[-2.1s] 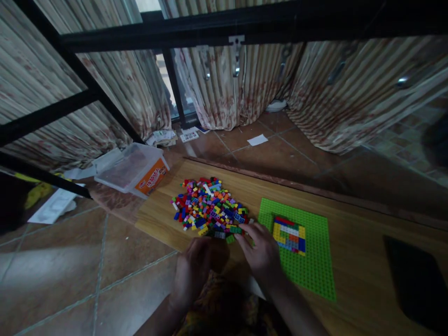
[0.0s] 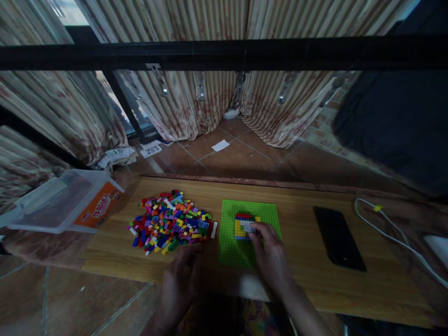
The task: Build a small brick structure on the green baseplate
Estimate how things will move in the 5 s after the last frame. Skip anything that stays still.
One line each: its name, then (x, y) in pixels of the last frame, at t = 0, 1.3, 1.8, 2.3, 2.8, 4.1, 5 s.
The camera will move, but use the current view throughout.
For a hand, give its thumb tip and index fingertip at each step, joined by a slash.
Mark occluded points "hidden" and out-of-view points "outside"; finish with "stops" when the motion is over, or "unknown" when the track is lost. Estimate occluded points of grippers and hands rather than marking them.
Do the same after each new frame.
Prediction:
gray brick: (249, 227) (252, 217) (253, 217) (253, 217) hidden (255, 217) (255, 217)
small green brick: hidden hidden hidden hidden hidden (202, 266) (255, 247)
left hand: (198, 258)/(201, 248) (250, 216)/(253, 208) (256, 209)/(253, 205) (252, 218)/(253, 209) (252, 232)/(255, 219) (197, 271)/(202, 264) (249, 250)/(255, 242)
right hand: (251, 233)/(247, 228) (257, 220)/(253, 217) (259, 217)/(255, 213) (257, 216)/(256, 218) (263, 216)/(261, 216) (229, 288)/(226, 279) (260, 253)/(254, 243)

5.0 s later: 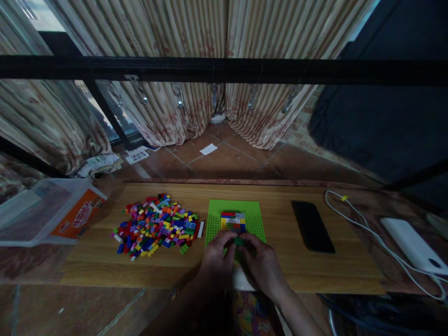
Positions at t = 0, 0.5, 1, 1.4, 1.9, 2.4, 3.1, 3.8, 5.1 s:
small green brick: (238, 241) (241, 227) (242, 226) (242, 222) (242, 223) (243, 219) stops
long white brick: (201, 229) (201, 229) (201, 229) (201, 229) (201, 229) (201, 229) (201, 229) (201, 229) (195, 242)
left hand: (233, 245)/(239, 237) (237, 239)/(241, 225) (237, 240)/(240, 224) (239, 241)/(243, 226) (239, 244)/(241, 226) (229, 248)/(231, 232) (223, 279)/(232, 264) (229, 286)/(240, 274) (179, 269)/(186, 266)
right hand: (243, 247)/(237, 238) (246, 225)/(250, 222) (246, 224)/(246, 223) (244, 222)/(244, 224) (242, 221)/(245, 227) (243, 220)/(247, 227) (263, 253)/(256, 244) (260, 236)/(256, 228) (191, 253)/(192, 234)

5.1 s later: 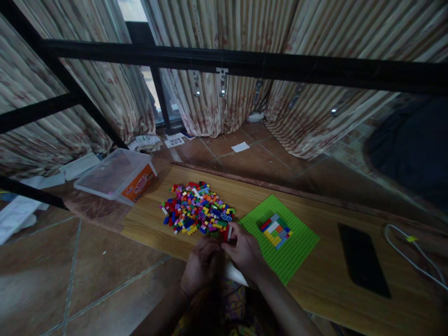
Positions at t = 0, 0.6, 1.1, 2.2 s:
small green brick: hidden hidden (231, 228) (285, 232)
right hand: (226, 241)/(228, 225) (223, 223)/(220, 223) (234, 233)/(233, 232) (290, 239)/(287, 234)

